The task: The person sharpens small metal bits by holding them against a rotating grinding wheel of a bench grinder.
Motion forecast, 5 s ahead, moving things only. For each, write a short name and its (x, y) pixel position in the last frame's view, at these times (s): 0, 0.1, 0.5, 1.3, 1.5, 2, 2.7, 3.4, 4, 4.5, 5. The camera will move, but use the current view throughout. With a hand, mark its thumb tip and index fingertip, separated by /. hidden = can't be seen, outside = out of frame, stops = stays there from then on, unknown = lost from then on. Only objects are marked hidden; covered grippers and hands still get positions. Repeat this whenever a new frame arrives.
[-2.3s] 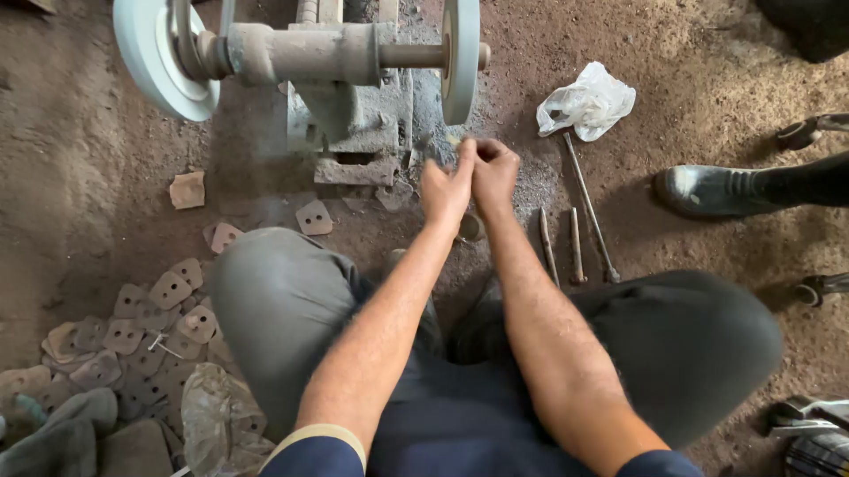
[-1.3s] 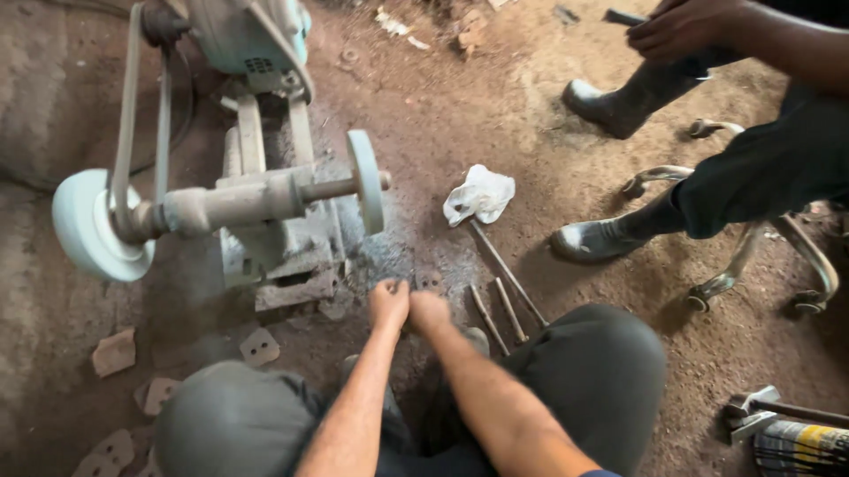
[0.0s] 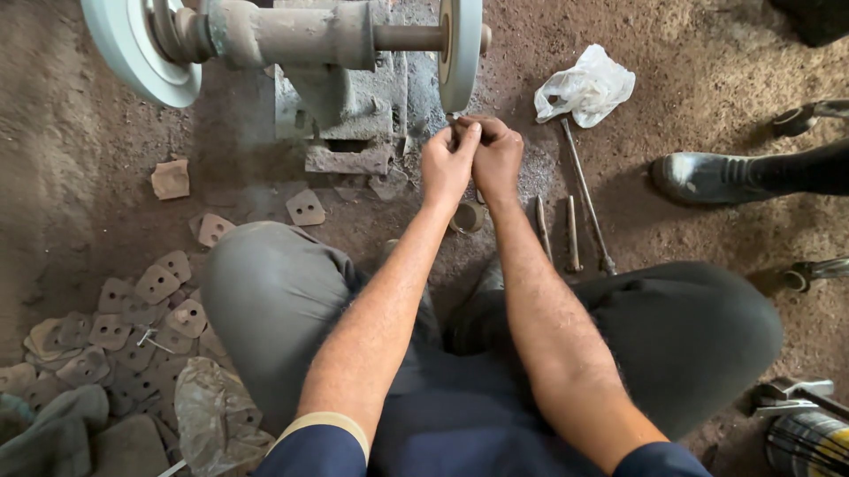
small metal tool bit: (455, 122) (455, 124) (458, 125) (458, 123) (457, 121) (457, 119) hidden hidden (469, 152) (456, 144) (452, 147)
left hand: (476, 126)/(473, 142) (477, 127)/(469, 146) (481, 127)/(469, 146) (480, 127)/(468, 146) (481, 128)/(472, 144) (483, 127)/(471, 142) (452, 148)/(449, 163) (475, 178)/(470, 182) (471, 156)/(478, 159) (458, 147)/(463, 149) (452, 147)/(463, 144)
right hand: (462, 126)/(464, 118) (461, 128)/(462, 121) (461, 128)/(462, 121) (461, 128)/(461, 123) (462, 128)/(462, 124) (465, 126)/(464, 121) (476, 160)/(479, 161) (467, 212)/(469, 211) (477, 163)/(477, 153) (463, 157)/(463, 144) (461, 157)/(462, 149)

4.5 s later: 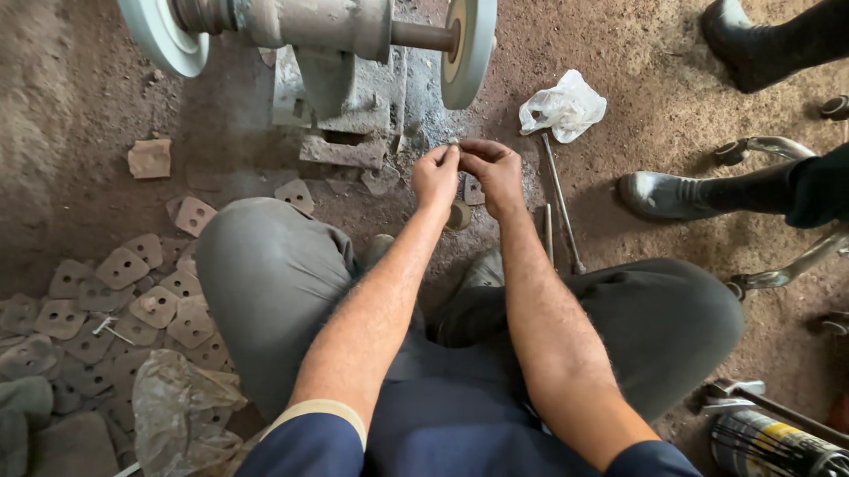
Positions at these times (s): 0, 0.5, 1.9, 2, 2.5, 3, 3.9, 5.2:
small metal tool bit: (454, 144) (449, 148) hidden hidden (460, 152) (455, 130) (456, 118) (458, 117)
left hand: (455, 148)/(459, 151) (447, 148)/(457, 147) (451, 165)/(452, 168) (450, 163)/(450, 168) (454, 147)/(463, 156) (466, 134)/(465, 149) (477, 127)/(467, 140) (482, 128)/(469, 139)
right hand: (461, 155)/(461, 144) (459, 157)/(459, 149) (444, 210)/(451, 211) (444, 213)/(450, 210) (460, 151)/(461, 146) (465, 136)/(464, 127) (460, 124)/(460, 117) (464, 124)/(463, 116)

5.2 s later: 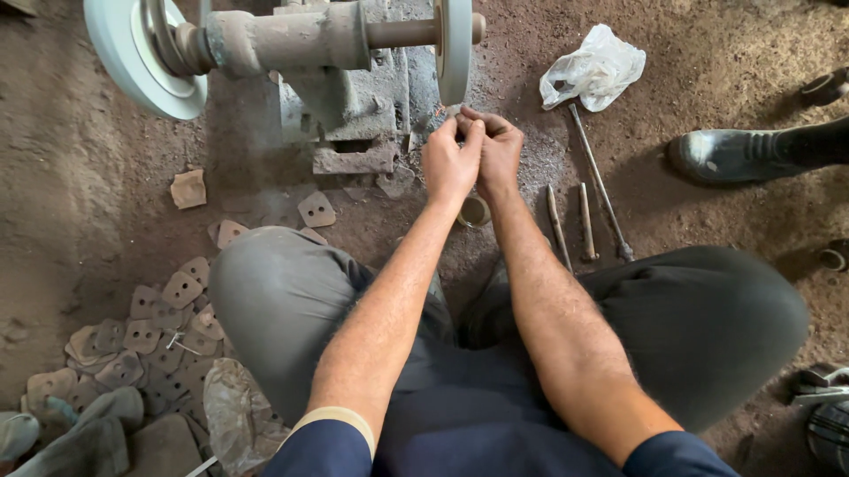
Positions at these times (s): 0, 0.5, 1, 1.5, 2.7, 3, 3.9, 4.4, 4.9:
left hand: (480, 123)/(470, 135) (480, 121)/(465, 131) (483, 124)/(471, 137) (479, 122)/(466, 136) (483, 123)/(470, 133) (479, 124)/(468, 137) (475, 126)/(467, 138) (448, 125)/(457, 139) (454, 129)/(455, 130)
right hand: (463, 118)/(463, 109) (460, 119)/(460, 110) (465, 120)/(464, 111) (463, 119)/(461, 111) (465, 119)/(465, 110) (462, 120)/(462, 112) (459, 123)/(459, 114) (453, 139)/(456, 126) (461, 136)/(460, 128)

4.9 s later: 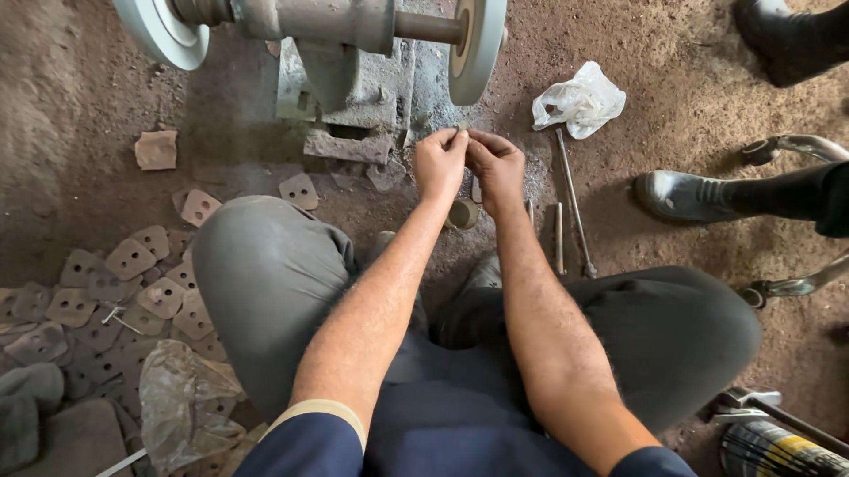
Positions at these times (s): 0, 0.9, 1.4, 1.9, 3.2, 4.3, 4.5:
small metal tool bit: (462, 130) (466, 142) (459, 207) hidden (470, 113) stops
left hand: (464, 132)/(463, 134) (460, 136)/(462, 137) (453, 151)/(443, 148) (457, 159)/(455, 161) (495, 122)/(484, 136) stops
right hand: (470, 140)/(468, 133) (463, 146)/(466, 133) (460, 205)/(474, 195) (455, 211)/(465, 208) (474, 121)/(474, 113) stops

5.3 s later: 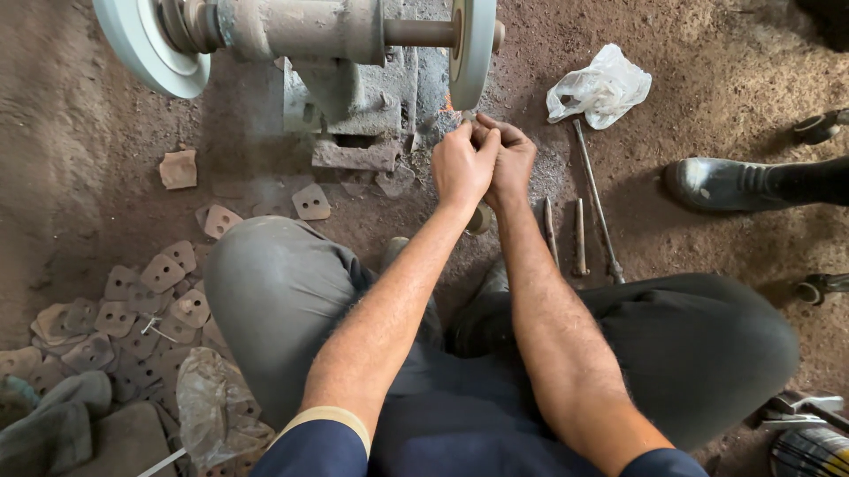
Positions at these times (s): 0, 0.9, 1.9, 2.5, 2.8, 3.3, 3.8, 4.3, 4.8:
small metal tool bit: (470, 118) (479, 145) hidden hidden hidden hidden hidden (500, 139) (487, 125)
left hand: (498, 130)/(482, 144) (492, 148)/(480, 158) outside/(838, 421) outside outside outside (503, 237)/(536, 206) (493, 158)/(503, 159) (492, 142)/(491, 126)
right hand: (478, 127)/(480, 116) (482, 148)/(481, 140) (460, 216)/(472, 217) (460, 221)/(471, 220) (456, 220)/(468, 223) (459, 221)/(469, 222) (457, 227)/(466, 219) (505, 146)/(506, 138) (494, 130)/(495, 120)

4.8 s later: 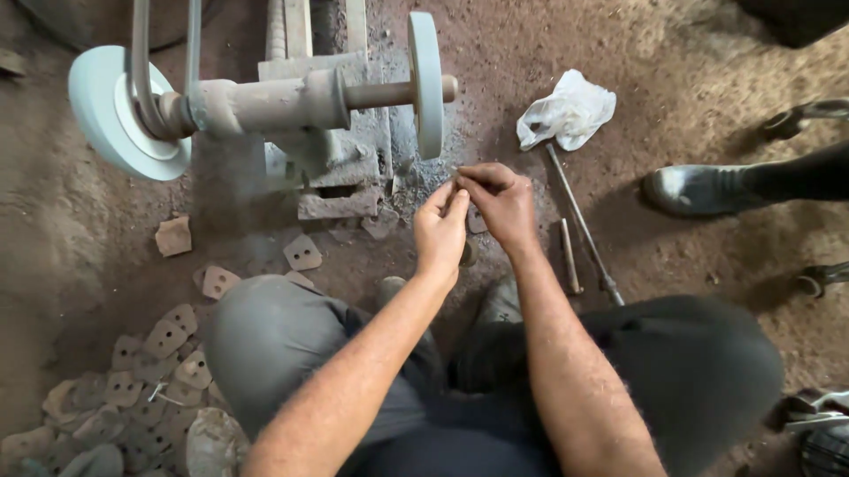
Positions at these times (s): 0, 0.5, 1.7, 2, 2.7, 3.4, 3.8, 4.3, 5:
left hand: (463, 192)/(462, 176) (472, 183)/(473, 182) (471, 183)/(466, 186) (470, 183)/(465, 189) (468, 185)/(462, 196) (465, 183)/(454, 194) (462, 185)/(454, 197) (445, 194)/(452, 205) (450, 230)/(445, 232)
right hand: (464, 182)/(464, 172) (459, 182)/(459, 173) (456, 182)/(457, 171) (456, 180)/(457, 170) (454, 179)/(455, 171) (452, 176)/(453, 171) (451, 178)/(451, 172) (459, 185)/(452, 180) (463, 239)/(479, 225)

